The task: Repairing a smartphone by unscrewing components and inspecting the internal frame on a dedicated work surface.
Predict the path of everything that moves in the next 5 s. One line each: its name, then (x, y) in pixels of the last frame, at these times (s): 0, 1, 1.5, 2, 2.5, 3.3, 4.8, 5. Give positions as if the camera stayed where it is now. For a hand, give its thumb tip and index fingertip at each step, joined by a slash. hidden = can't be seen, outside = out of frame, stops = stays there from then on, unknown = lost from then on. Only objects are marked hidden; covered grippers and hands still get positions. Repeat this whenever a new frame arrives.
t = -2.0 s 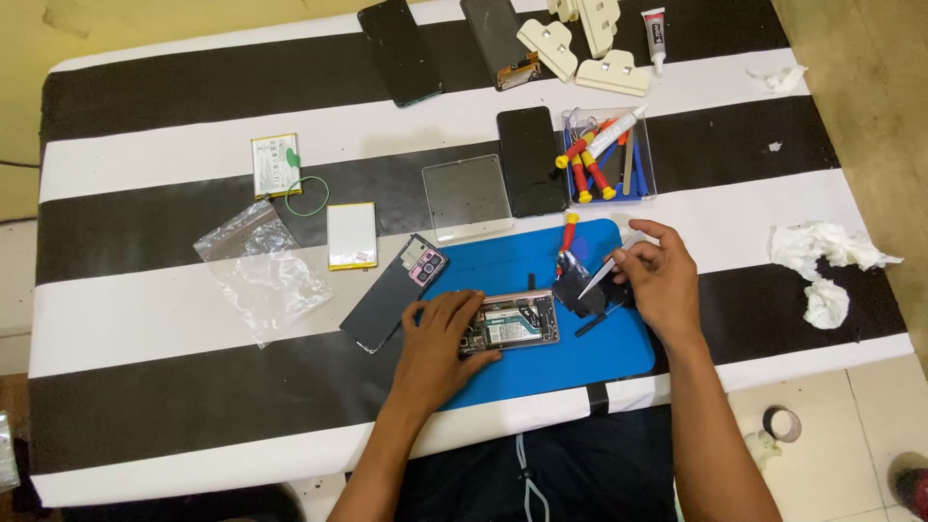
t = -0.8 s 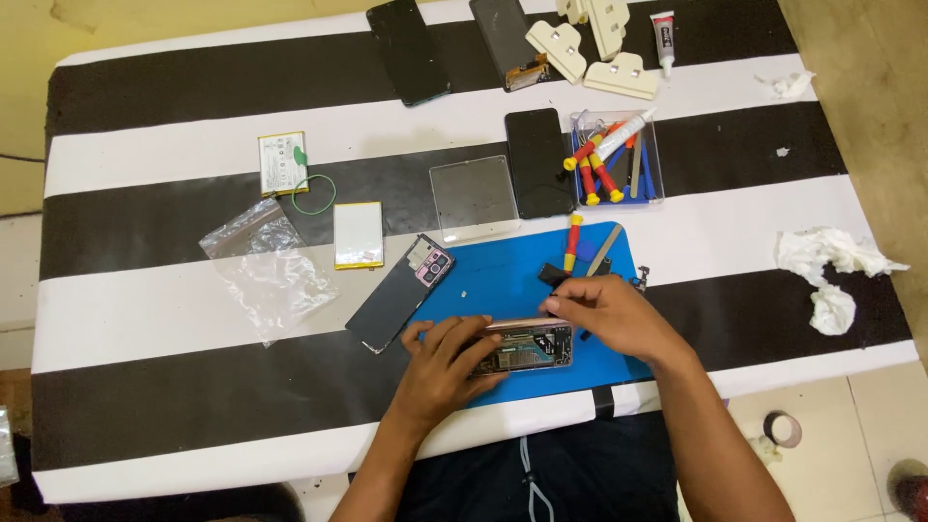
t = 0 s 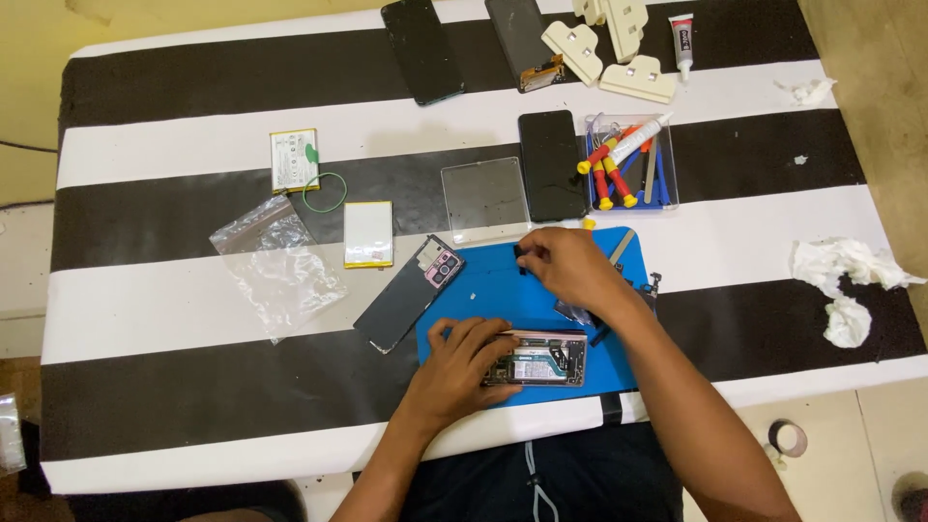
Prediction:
black inner phone cover with flap: (603, 302) (597, 278) (594, 274) (622, 241) (607, 256) (539, 267) (522, 264) (514, 263)
left hand: (520, 381)/(515, 343) (518, 384)/(516, 340) (517, 385)/(515, 340) (518, 384)/(516, 335) (575, 302)/(549, 252) (507, 270)/(517, 252) (484, 285)/(471, 254) (481, 281)/(469, 251)
right hand: (526, 260)/(519, 249) (586, 274)/(593, 268) (580, 272)/(577, 258) (675, 223)/(669, 221) (648, 246)/(637, 239) (584, 277)/(585, 277) (555, 258)/(535, 233) (540, 252)/(521, 215)

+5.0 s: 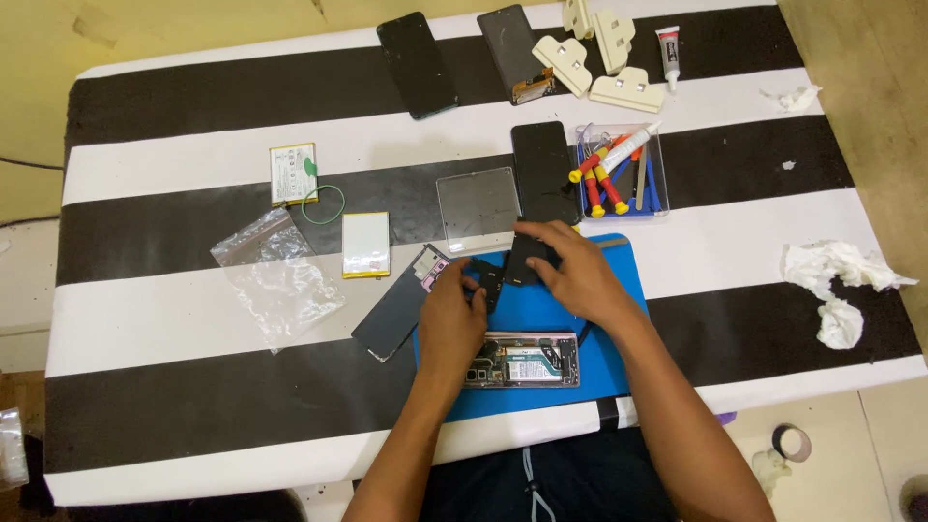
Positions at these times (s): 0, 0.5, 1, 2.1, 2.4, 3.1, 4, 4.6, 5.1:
red and yellow screwdriver: (573, 260) (573, 260) (573, 260) (622, 312) (622, 311) (612, 317) (592, 320) (601, 332) (620, 336)
left hand: (476, 291)/(465, 262) (490, 314)/(498, 300) (530, 391)/(517, 329) (526, 390)/(515, 330) (529, 387)/(518, 328) (525, 388)/(516, 329) (527, 385)/(516, 327) (523, 390)/(510, 321) (520, 383)/(504, 347)
right hand: (534, 262)/(514, 226) (572, 268)/(568, 255) (579, 276)/(589, 273) (593, 323)/(654, 277) (587, 326)/(637, 289) (596, 324)/(641, 293) (582, 331)/(609, 308) (578, 331)/(585, 312) (593, 330)/(613, 308)

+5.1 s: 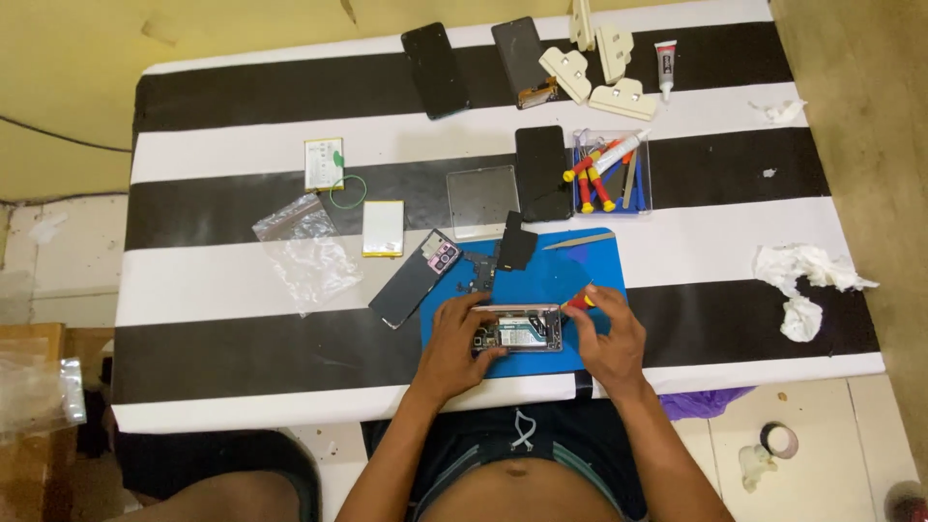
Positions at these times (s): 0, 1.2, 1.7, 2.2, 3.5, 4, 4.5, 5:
red and yellow screwdriver: (576, 303) (572, 308) (574, 307) (579, 299) (558, 298) (558, 299) (590, 315) (586, 315)
left hand: (507, 351)/(496, 320) (501, 335)/(492, 322) (509, 342)/(497, 317) (504, 331)/(496, 316) (551, 304)/(562, 294) (527, 330)/(521, 297) (534, 353)/(523, 298) (532, 353)/(522, 300)
right hand: (572, 308)/(588, 289) (568, 313)/(577, 296) (568, 307)/(576, 294) (587, 298)/(591, 283) (555, 303)/(550, 285) (551, 311)/(552, 276) (585, 321)/(613, 294) (589, 323)/(612, 301)

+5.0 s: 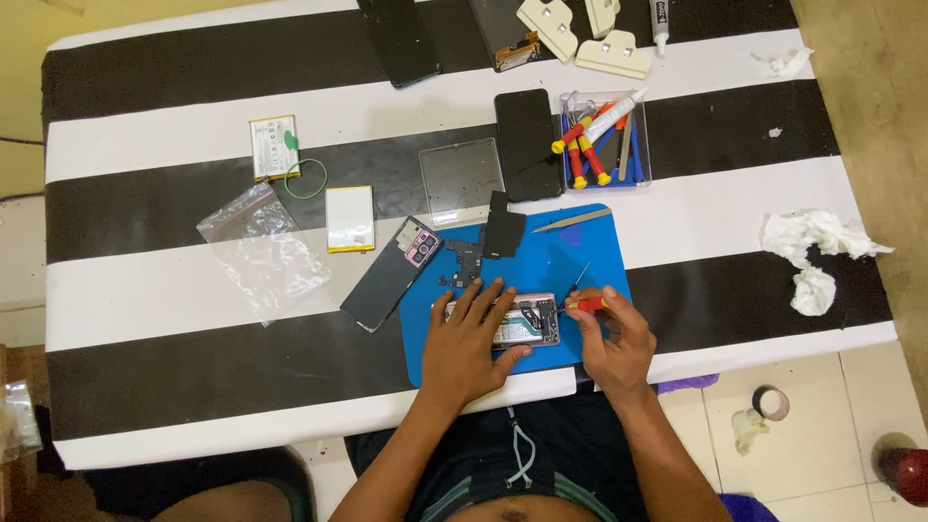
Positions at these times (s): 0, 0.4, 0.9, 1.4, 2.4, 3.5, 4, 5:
red and yellow screwdriver: (586, 304) (568, 310) (578, 307) (573, 307) (566, 295) (561, 286) (560, 284) (568, 288)
left hand: (528, 350)/(513, 292) (527, 349)/(513, 291) (528, 349)/(513, 289) (528, 348)/(514, 290) (517, 344)/(511, 286) stops
right hand: (589, 313)/(615, 287) (571, 310)/(567, 291) (577, 309)/(587, 292) (571, 307)/(578, 302) (564, 300)/(577, 273) (555, 294)/(572, 264) (554, 288)/(574, 261) (549, 295)/(584, 268)

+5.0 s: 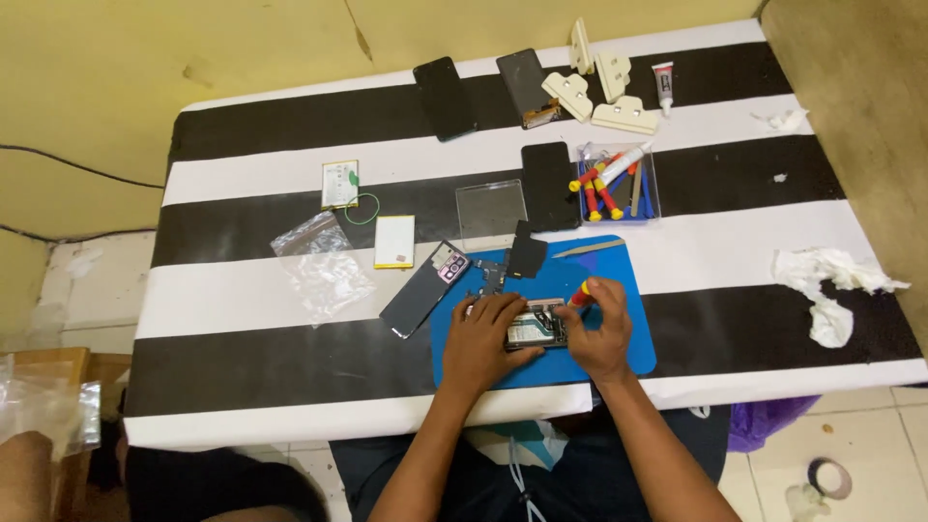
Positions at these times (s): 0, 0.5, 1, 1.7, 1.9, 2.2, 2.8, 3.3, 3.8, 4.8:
red and yellow screwdriver: (580, 297) (577, 298) (579, 292) (580, 294) (585, 295) (588, 291) (580, 293) (572, 292) (578, 296) (557, 297)
right hand: (563, 305)/(593, 277) (559, 308)/(584, 281) (569, 303)/(593, 272) (566, 307)/(599, 278) (570, 305)/(606, 275) (588, 299)/(610, 268) (572, 305)/(585, 282) (568, 300)/(580, 271) (568, 300)/(593, 274) (545, 308)/(561, 281)

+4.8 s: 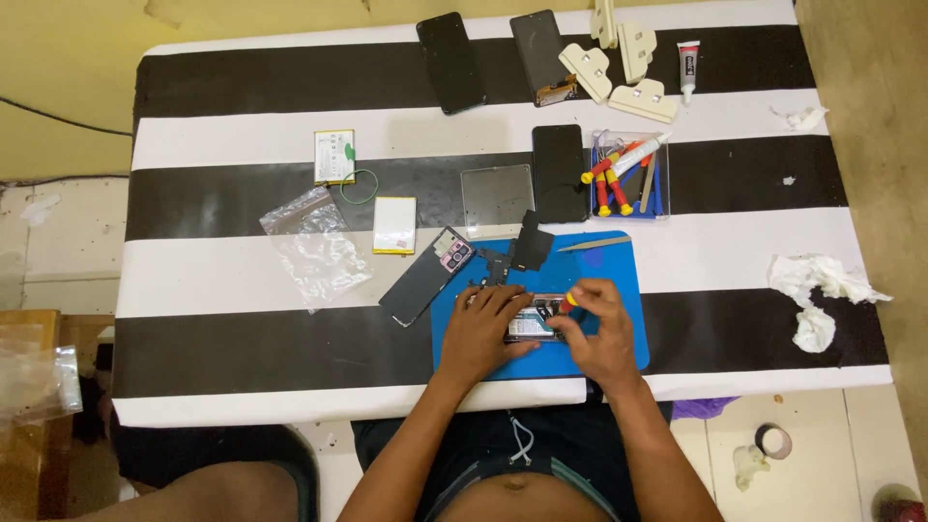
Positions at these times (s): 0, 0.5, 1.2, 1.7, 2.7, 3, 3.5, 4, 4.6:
red and yellow screwdriver: (567, 304) (578, 306) (571, 303) (566, 309) (567, 308) (573, 300) (605, 311) stops
right hand: (552, 313)/(574, 290) (574, 302)/(593, 298) (569, 311)/(573, 297) (558, 314)/(572, 295) (575, 309)/(571, 294) (573, 308)/(584, 291) (603, 315)/(626, 296) (604, 316)/(631, 305) (604, 313)/(635, 304)

